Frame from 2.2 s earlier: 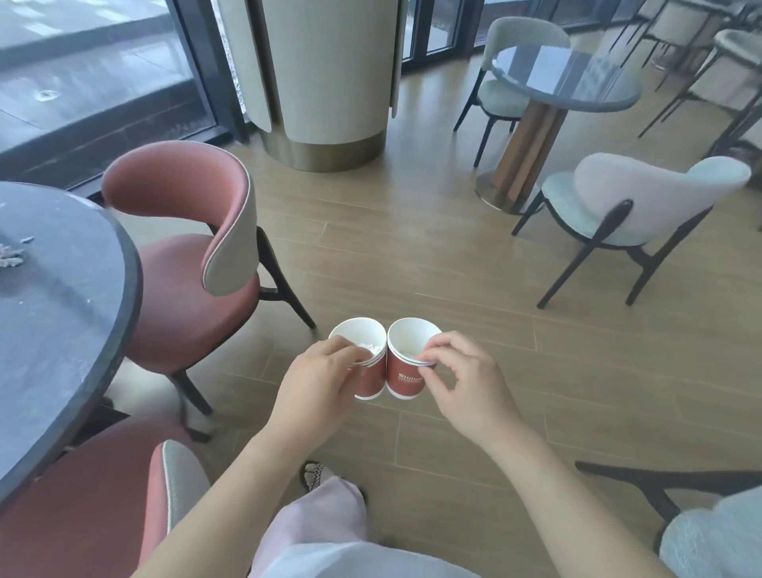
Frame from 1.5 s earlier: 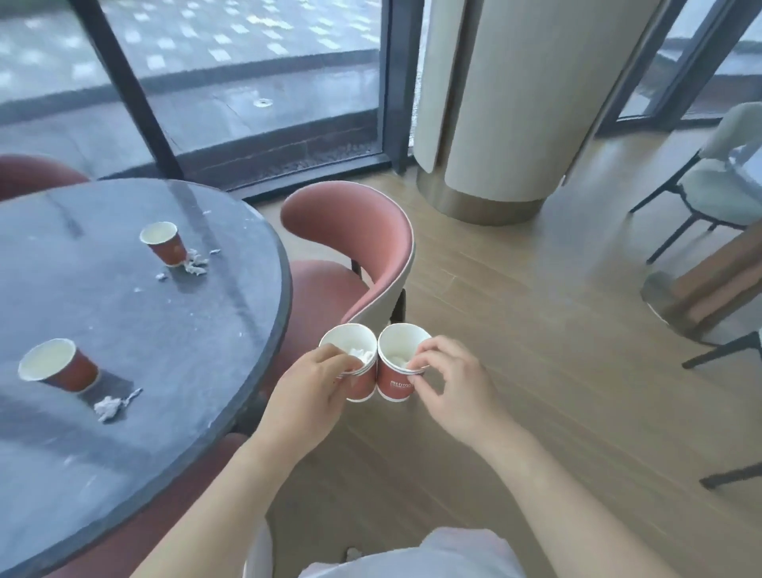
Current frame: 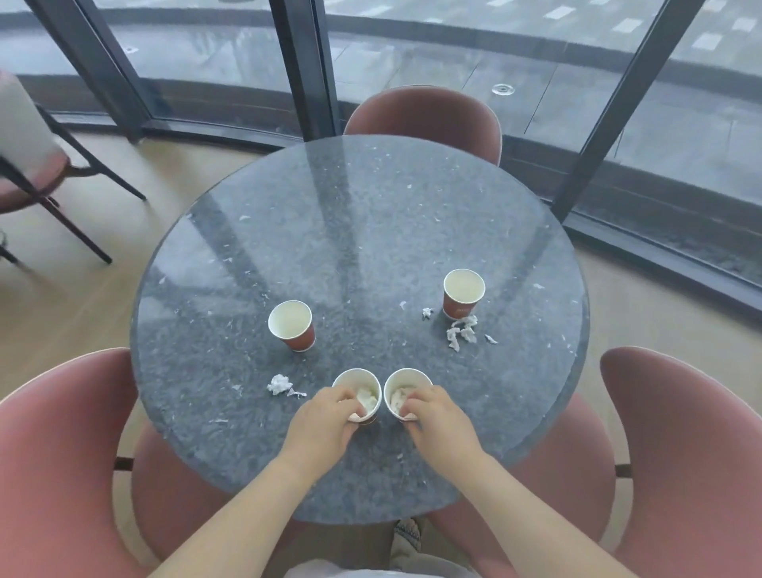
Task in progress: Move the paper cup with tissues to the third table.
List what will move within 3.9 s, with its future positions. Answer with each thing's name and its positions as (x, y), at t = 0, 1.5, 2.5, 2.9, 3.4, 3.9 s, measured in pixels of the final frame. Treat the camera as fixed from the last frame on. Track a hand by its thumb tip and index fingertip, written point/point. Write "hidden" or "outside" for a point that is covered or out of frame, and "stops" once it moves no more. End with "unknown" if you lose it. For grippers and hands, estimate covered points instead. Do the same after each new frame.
red paper cup stack with tissues: (407, 393) (395, 373) (394, 372) (399, 378) (390, 381) (395, 376)
crumpled white tissue: (280, 384) hidden (355, 370) (397, 373) (393, 380) (398, 385)
thin white tissue strip: (298, 393) (298, 393) (298, 393) (298, 393) (298, 393) (306, 407)
left hand: (356, 419)/(363, 411) (294, 396)/(302, 376) (361, 377)/(358, 363) (352, 364)/(357, 355) (294, 390)/(302, 382) (309, 398)/(305, 402)
right hand: (405, 415)/(400, 410) (362, 405)/(358, 387) (356, 396)/(361, 374) (407, 378)/(398, 356) (385, 376)/(378, 358) (392, 390)/(381, 369)

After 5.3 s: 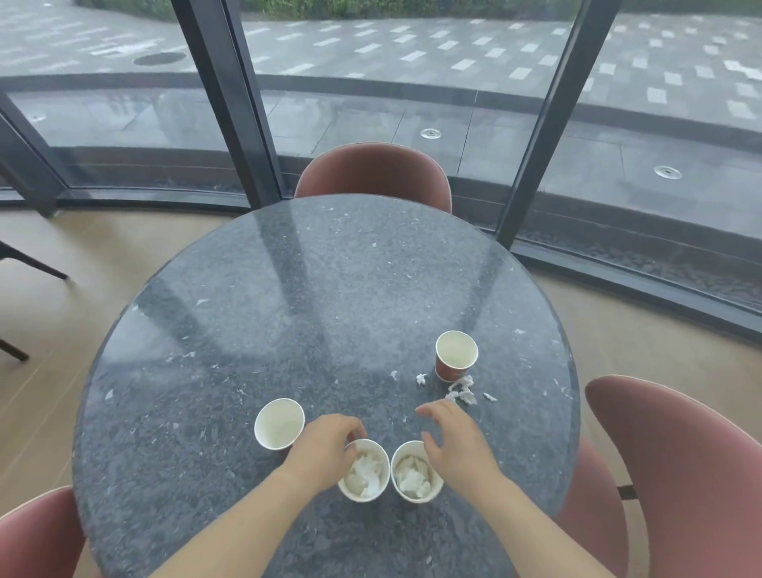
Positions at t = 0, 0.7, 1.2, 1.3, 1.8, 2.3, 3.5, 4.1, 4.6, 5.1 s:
red paper cup stack with tissues: (364, 470) (350, 414) (352, 416) (352, 415) stops
red paper cup stack with tissues: (417, 471) (417, 471) (417, 471) (417, 471) (417, 471) (419, 472) (429, 426) stops
small white tissue ball: (420, 379) (420, 379) (403, 400) hidden hidden hidden hidden hidden hidden hidden
twisted white tissue: (464, 389) (464, 389) (464, 389) (464, 389) (464, 389) (464, 389) (450, 393) (423, 433) hidden hidden
twisted white tissue: (452, 396) (452, 396) (452, 396) (452, 396) (452, 396) (452, 396) (452, 396) (452, 396) (460, 423) (437, 398)
left hand: (355, 439)/(365, 436) (334, 387)/(337, 377) (336, 392)/(341, 386) (335, 395)/(339, 388) (338, 407)/(342, 389) (423, 435)/(426, 417) (410, 413)/(412, 395) (410, 416)/(418, 390) (409, 407)/(419, 393) (404, 417)/(411, 402)
right hand: (424, 430)/(414, 411) (410, 386)/(395, 369) (415, 401)/(400, 401) (406, 390)/(393, 391) (383, 400)/(368, 388) (480, 427)/(469, 414) (449, 398)/(441, 387) (477, 406)/(470, 387) (454, 421)/(455, 416) (442, 400)/(435, 395)

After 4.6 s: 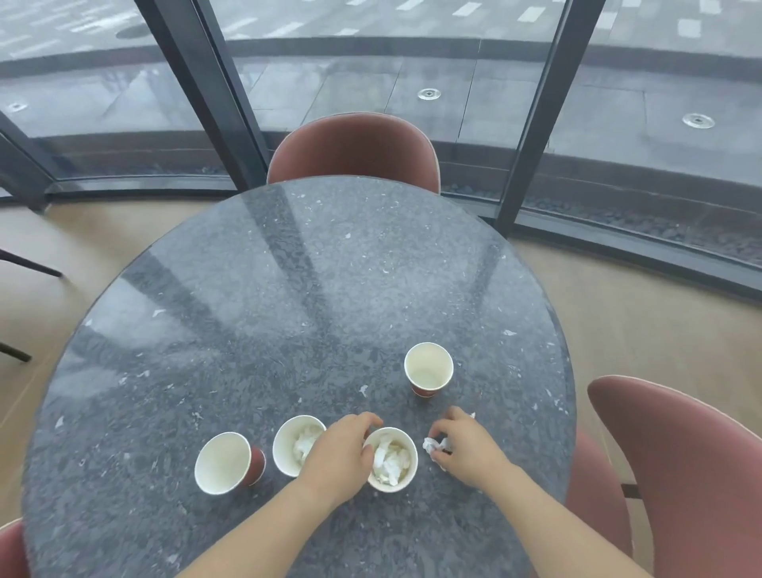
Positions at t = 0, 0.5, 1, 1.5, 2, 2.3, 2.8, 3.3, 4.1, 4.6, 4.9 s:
red paper cup stack with tissues: (300, 446) (300, 446) (300, 446) (300, 446) (300, 446) (300, 446) (300, 449) (285, 445) (217, 464) (286, 435) (328, 407)
red paper cup stack with tissues: (391, 459) (385, 460) (386, 460) (390, 459) (387, 457) (383, 457) (380, 457) (360, 443) (290, 440) (403, 352) (431, 351)
red paper cup: (229, 464) (229, 464) (229, 464) (229, 464) (229, 464) (229, 464) (229, 464) (229, 464) (229, 464) (297, 450) (336, 426)
twisted white tissue: (435, 446) (399, 431) (379, 463) hidden hidden hidden hidden hidden hidden hidden hidden
small white tissue scrap: hidden hidden hidden (469, 417) (430, 414) (402, 442) hidden hidden hidden hidden hidden
left hand: (369, 438)/(382, 421) (358, 456)/(368, 436) (372, 480)/(382, 434) (382, 460)/(398, 413) (376, 455)/(391, 411) (355, 455)/(367, 416) (284, 485)/(304, 462) (270, 459)/(283, 448) (204, 483)/(216, 474) (278, 453)/(283, 453) (315, 422)/(321, 425)
right hand: (427, 446)/(429, 437) (403, 435)/(395, 430) (432, 440)/(423, 421) (472, 421)/(465, 412) (432, 417)/(425, 414) (395, 444)/(384, 437) (370, 488)/(368, 458) (365, 458)/(368, 460) (298, 452)/(293, 444) (416, 379)/(407, 370) (440, 376)/(434, 373)

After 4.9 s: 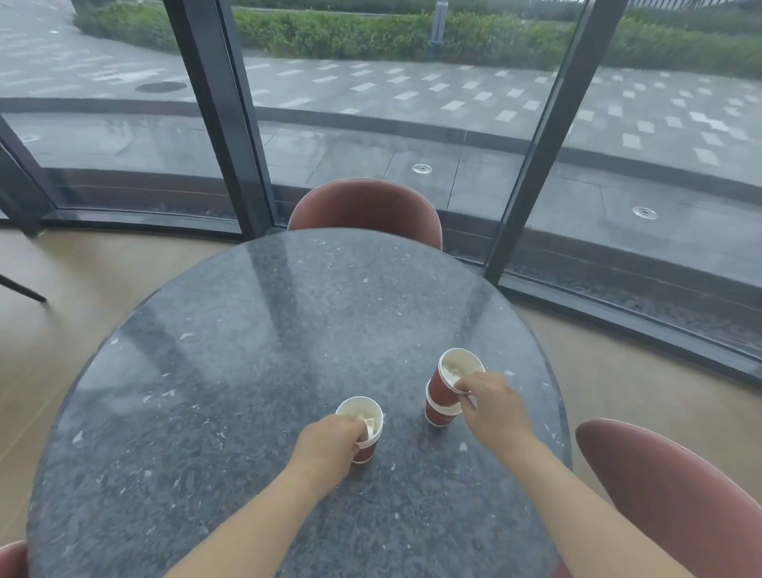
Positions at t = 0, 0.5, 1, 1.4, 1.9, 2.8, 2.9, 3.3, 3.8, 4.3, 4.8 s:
red paper cup stack with tissues: (361, 425) (358, 427) (355, 473) outside outside hidden hidden hidden hidden hidden hidden
red paper cup stack with tissues: (456, 377) (447, 405) (414, 470) outside outside hidden hidden hidden hidden hidden hidden
red paper cup: (362, 447) (358, 440) (361, 500) outside outside hidden hidden hidden hidden hidden hidden
red paper cup: (443, 408) (440, 418) (406, 490) outside outside hidden hidden hidden hidden hidden hidden
left hand: (351, 438)/(355, 442) (338, 449)/(351, 449) (353, 482)/(365, 456) outside outside unknown
right hand: (464, 398)/(459, 396) (448, 429)/(449, 432) (417, 490)/(412, 465) outside outside unknown

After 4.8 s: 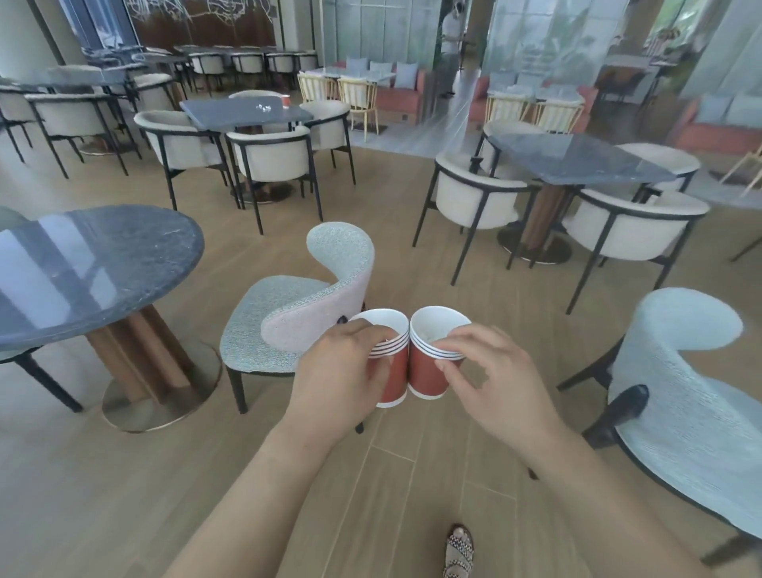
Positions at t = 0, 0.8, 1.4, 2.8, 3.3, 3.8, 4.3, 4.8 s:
red paper cup stack with tissues: (382, 353) (472, 247) (424, 185) (354, 115) (339, 102) (335, 91) (316, 85) (296, 84)
red paper cup stack with tissues: (436, 348) (501, 245) (445, 184) (365, 113) (349, 101) (346, 91) (324, 84) (303, 84)
red paper cup: (391, 380) (480, 260) (430, 193) (357, 119) (342, 105) (338, 94) (320, 88) (299, 87)
red paper cup: (429, 375) (500, 258) (443, 192) (365, 117) (349, 105) (346, 94) (325, 87) (302, 87)
left hand: (381, 359)/(398, 341) (473, 250)/(480, 241) (424, 191)/(429, 184) (352, 118)/(355, 114) (338, 104)/(340, 102) (335, 93)/(336, 91) (317, 89)/(318, 86) (299, 85)/(298, 85)
right hand: (446, 363)/(436, 350) (507, 251)/(501, 244) (448, 190)/(444, 184) (368, 116)/(365, 113) (351, 104)/(350, 101) (348, 94)/(347, 93) (327, 87)/(326, 85) (305, 88)/(305, 86)

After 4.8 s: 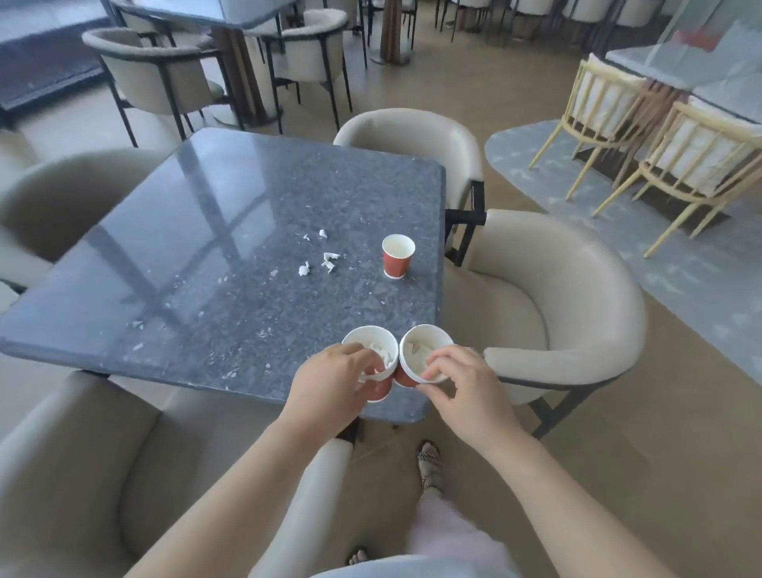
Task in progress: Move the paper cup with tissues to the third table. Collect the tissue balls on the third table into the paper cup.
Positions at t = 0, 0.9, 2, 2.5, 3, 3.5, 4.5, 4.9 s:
red paper cup stack with tissues: (371, 360) (363, 301) (358, 290) (363, 277) (366, 278) (362, 281) (342, 292) (342, 292)
red paper cup stack with tissues: (423, 355) (398, 284) (390, 249) (409, 213) (397, 248) (397, 265) (376, 270) (376, 270)
red paper cup: (377, 389) hidden hidden hidden hidden hidden (357, 300) hidden
red paper cup: (405, 378) (403, 298) hidden hidden hidden hidden (387, 281) hidden
left hand: (379, 378)/(380, 369) (375, 311)/(363, 296) (372, 295)/(356, 265) (377, 282)/(358, 252) (371, 287)/(359, 252) (369, 290)/(352, 255) (337, 266)/(313, 262) (312, 270)/(295, 265)
right hand: (421, 389)/(425, 383) (405, 296)/(402, 289) (391, 265)/(375, 233) (405, 228)/(399, 197) (397, 261)/(386, 233) (401, 278)/(383, 248) (358, 256)/(349, 238) (342, 245)/(333, 232)

